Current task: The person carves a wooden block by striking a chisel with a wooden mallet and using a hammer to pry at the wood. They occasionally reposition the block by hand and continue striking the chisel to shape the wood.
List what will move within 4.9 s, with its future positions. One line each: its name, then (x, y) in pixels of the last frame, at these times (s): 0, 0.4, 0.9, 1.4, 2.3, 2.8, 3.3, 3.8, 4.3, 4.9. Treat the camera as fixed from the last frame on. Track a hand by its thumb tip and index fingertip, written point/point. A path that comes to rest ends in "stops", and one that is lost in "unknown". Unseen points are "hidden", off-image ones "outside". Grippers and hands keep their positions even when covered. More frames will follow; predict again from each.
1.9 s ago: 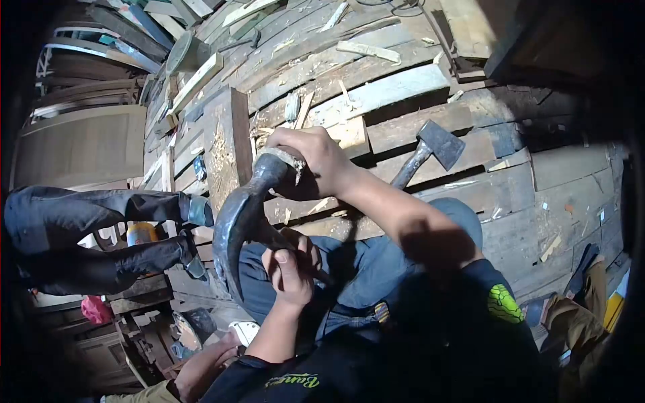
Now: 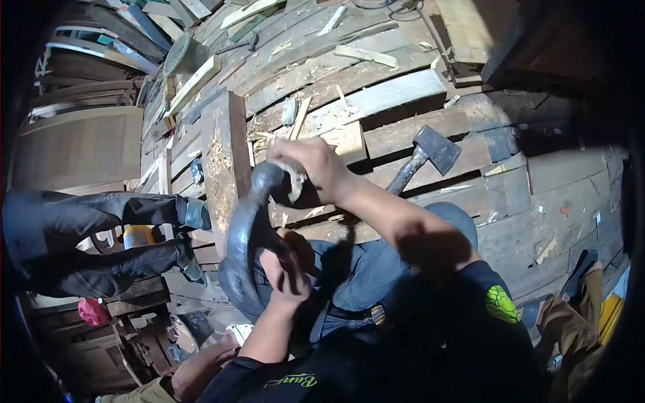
claw hammer: (254, 230) (247, 256) (232, 272) (234, 245) (216, 297) (175, 290) (211, 260) (213, 259) (244, 221) (193, 279)
wooden-handled chisel: (294, 181) (288, 189) (287, 197) (348, 98) (286, 192) (326, 128) (335, 103) (337, 101) (289, 161) (273, 174)
left hand: (308, 256)/(300, 250) (271, 283)/(284, 260) (247, 291)/(276, 280) (249, 269)/(282, 260) (248, 285)/(269, 273) (205, 312)/(244, 288) (226, 281)/(263, 274) (225, 282)/(265, 275) (277, 256)/(286, 240) (225, 298)/(249, 273)
right hand: (272, 185)/(277, 161) (279, 187)/(278, 173) (273, 192)/(277, 183) (322, 94)/(329, 89) (276, 192)/(275, 179) (293, 144)/(301, 125) (312, 101)/(316, 86) (314, 95)/(322, 87) (264, 183)/(265, 153) (270, 184)/(268, 161)

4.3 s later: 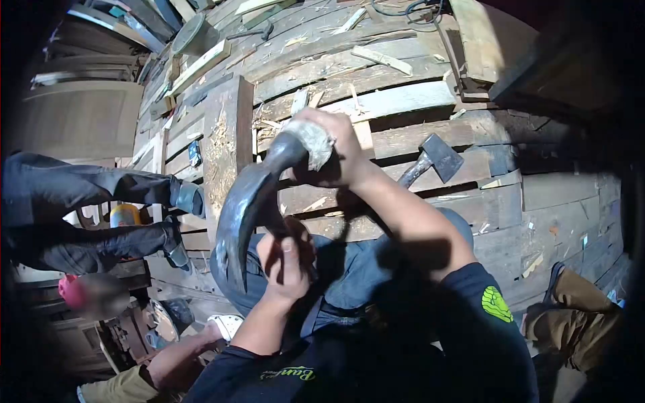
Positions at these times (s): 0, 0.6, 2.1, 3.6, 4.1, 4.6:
claw hammer: (260, 204) (199, 261) (248, 205) (261, 215) (254, 211) (251, 259)
wooden-handled chisel: (314, 147) (291, 159) (290, 150) (298, 158) (301, 161) (301, 182)
left hand: (295, 242)/(300, 228) (235, 283)/(260, 259) (279, 243)/(273, 235) (273, 256)/(285, 250) (274, 246)/(294, 244) (282, 286)/(288, 279)
right hand: (286, 166)/(290, 135) (287, 169)/(288, 145) (285, 158)/(288, 140) (291, 160)/(296, 144) (294, 158)/(297, 149) (300, 180)/(297, 171)

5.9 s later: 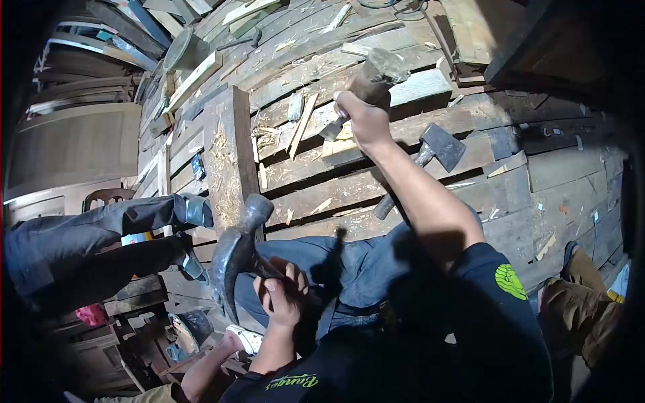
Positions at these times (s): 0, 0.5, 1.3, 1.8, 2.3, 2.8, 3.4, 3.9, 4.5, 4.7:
claw hammer: (248, 257) (180, 244) (266, 222) (261, 231) (223, 292) (273, 231) (227, 290) (281, 242) (261, 241) (252, 227)
wooden-handled chisel: (363, 91) (355, 100) (298, 161) (298, 170) (297, 170) (297, 169) (297, 166) (301, 174) (374, 85) (395, 73)
left hand: (265, 283)/(284, 267) (232, 273)/(258, 236) (297, 254)/(299, 245) (298, 270)/(298, 262) (269, 285)/(284, 265) (286, 260)/(293, 259) (276, 281)/(285, 272) (300, 266)/(311, 267) (282, 267)/(295, 259) (267, 248)/(281, 244)
right hand: (338, 97)/(348, 96) (322, 106)/(332, 110) (293, 174)/(291, 151) (294, 173)/(292, 159) (295, 167)/(293, 160) (294, 168)/(291, 162) (296, 166)/(295, 158) (302, 178)/(293, 168) (360, 72)/(365, 76) (394, 47)/(397, 52)

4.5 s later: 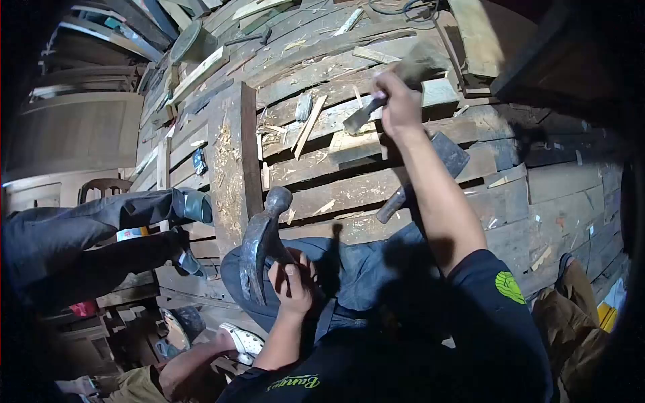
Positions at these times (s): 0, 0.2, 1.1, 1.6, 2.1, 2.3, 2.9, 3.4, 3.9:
claw hammer: (268, 240) (259, 224) (258, 193) (261, 191) (225, 194) (232, 196) (229, 226) (236, 167) (203, 242)
wooden-handled chisel: (388, 91) (411, 80) (348, 96) (347, 94) (361, 86) (378, 82) (308, 129) (304, 139) (295, 151)
left hand: (289, 266)/(301, 259) (274, 247)/(287, 244) (263, 210)/(287, 217) (266, 210)/(291, 218) (238, 221)/(271, 221) (246, 225)/(279, 233) (270, 253)/(283, 238) (267, 213)/(285, 231) (245, 247)/(268, 243)
right hand: (376, 76)/(381, 81) (412, 55)/(414, 60) (345, 75)/(348, 79) (333, 87)/(341, 82) (335, 93)/(343, 97) (362, 72)/(369, 77) (291, 149)/(293, 122) (290, 158)/(301, 130) (291, 166)/(297, 142)

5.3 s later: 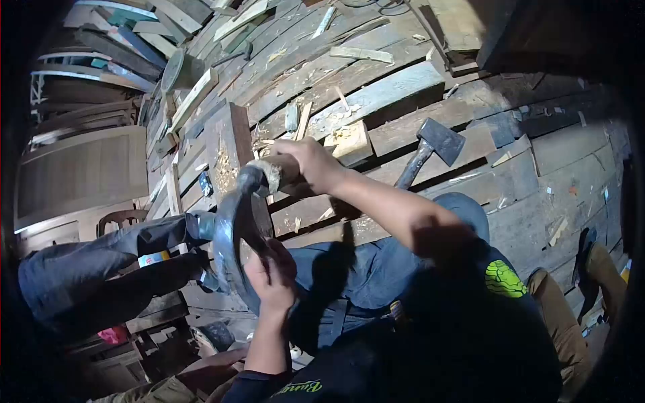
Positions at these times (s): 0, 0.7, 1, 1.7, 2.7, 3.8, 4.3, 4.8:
claw hammer: (244, 220) (243, 220) (256, 227) (269, 230) (297, 238) (309, 246) stops
wooden-handled chisel: (282, 169) (286, 169) (288, 171) (292, 156) (283, 232) (244, 382) stops
left hand: (269, 255)/(279, 257) (266, 255)/(280, 262) (279, 254)/(281, 257) (270, 242)/(295, 253) (294, 229)/(303, 238) (307, 230)/(307, 238) stops
right hand: (280, 183)/(277, 159) (284, 176)/(279, 161) (286, 168)/(280, 164) (282, 189)/(267, 149) (297, 256)/(300, 256) outside outside outside

